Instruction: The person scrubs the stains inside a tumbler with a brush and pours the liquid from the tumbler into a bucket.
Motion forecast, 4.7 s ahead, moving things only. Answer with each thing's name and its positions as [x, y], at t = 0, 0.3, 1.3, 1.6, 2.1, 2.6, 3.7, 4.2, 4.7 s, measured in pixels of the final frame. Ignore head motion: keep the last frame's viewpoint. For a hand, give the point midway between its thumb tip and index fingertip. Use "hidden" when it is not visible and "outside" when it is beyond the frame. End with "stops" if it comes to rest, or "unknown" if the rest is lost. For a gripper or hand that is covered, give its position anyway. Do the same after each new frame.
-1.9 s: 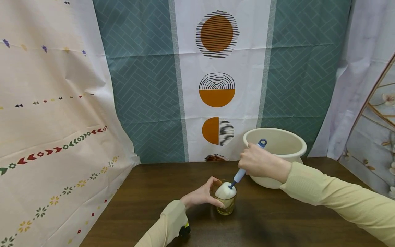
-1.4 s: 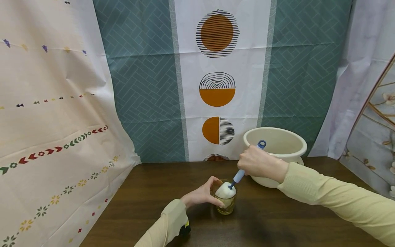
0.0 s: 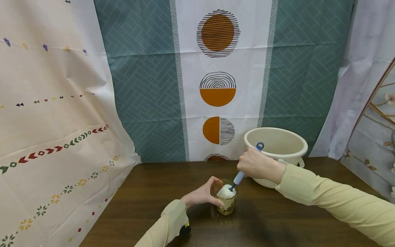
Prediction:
blue-handled sponge brush: [239, 177] [239, 176] [241, 170] [241, 170] [240, 173] [240, 173] [241, 169] stops
right hand: [245, 172] [244, 171] [246, 166] [246, 161] [244, 162] [244, 163] [246, 159] stops

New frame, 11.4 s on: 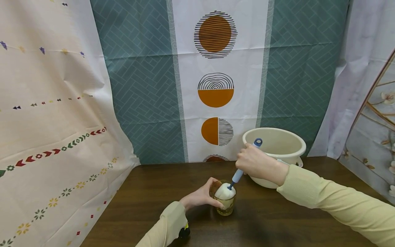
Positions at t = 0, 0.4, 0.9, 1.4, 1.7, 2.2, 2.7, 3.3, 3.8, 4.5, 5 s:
blue-handled sponge brush: [238, 175] [237, 172] [239, 170] [240, 169] stops
right hand: [243, 170] [242, 163] [244, 161] [245, 159] [245, 158] [245, 158] [246, 158] [245, 164] [245, 165] [247, 162] [248, 159]

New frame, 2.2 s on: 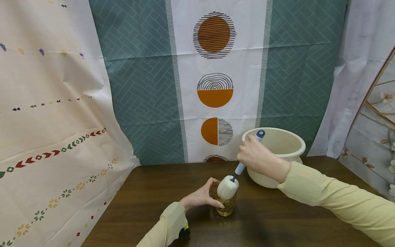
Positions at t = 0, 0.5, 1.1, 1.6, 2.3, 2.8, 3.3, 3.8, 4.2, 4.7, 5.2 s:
right hand: [245, 158] [246, 157] [245, 163] [244, 165] [246, 162] [247, 159] [248, 158] [248, 159] [249, 161] [247, 165] [247, 170]

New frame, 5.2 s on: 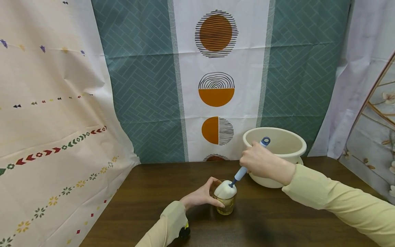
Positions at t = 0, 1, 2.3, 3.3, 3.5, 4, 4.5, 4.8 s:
right hand: [248, 170] [244, 170] [242, 169] [242, 165] stops

